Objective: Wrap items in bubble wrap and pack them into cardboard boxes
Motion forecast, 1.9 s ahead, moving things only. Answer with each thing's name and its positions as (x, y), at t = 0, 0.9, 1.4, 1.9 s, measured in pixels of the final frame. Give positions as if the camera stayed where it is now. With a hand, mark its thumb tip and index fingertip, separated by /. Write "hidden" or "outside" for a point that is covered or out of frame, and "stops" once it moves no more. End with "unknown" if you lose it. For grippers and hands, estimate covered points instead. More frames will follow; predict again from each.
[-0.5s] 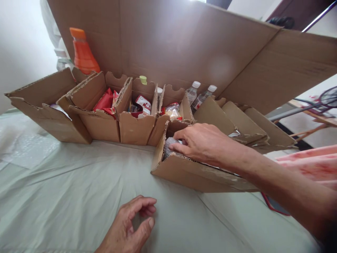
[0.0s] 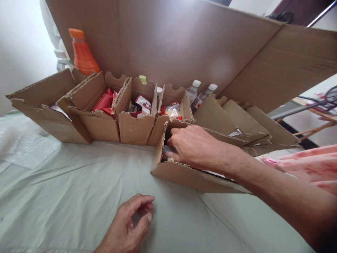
white bubble-wrapped roll: (168, 152) (175, 186) (177, 230) (208, 209)
open cardboard box with white carton: (200, 169) (249, 197) (251, 240) (226, 195)
left hand: (149, 212)/(156, 203) (176, 226)/(165, 180) outside/(169, 212) outside/(212, 237)
right hand: (165, 147)/(173, 148) (243, 222)/(238, 202) outside/(284, 203) unknown

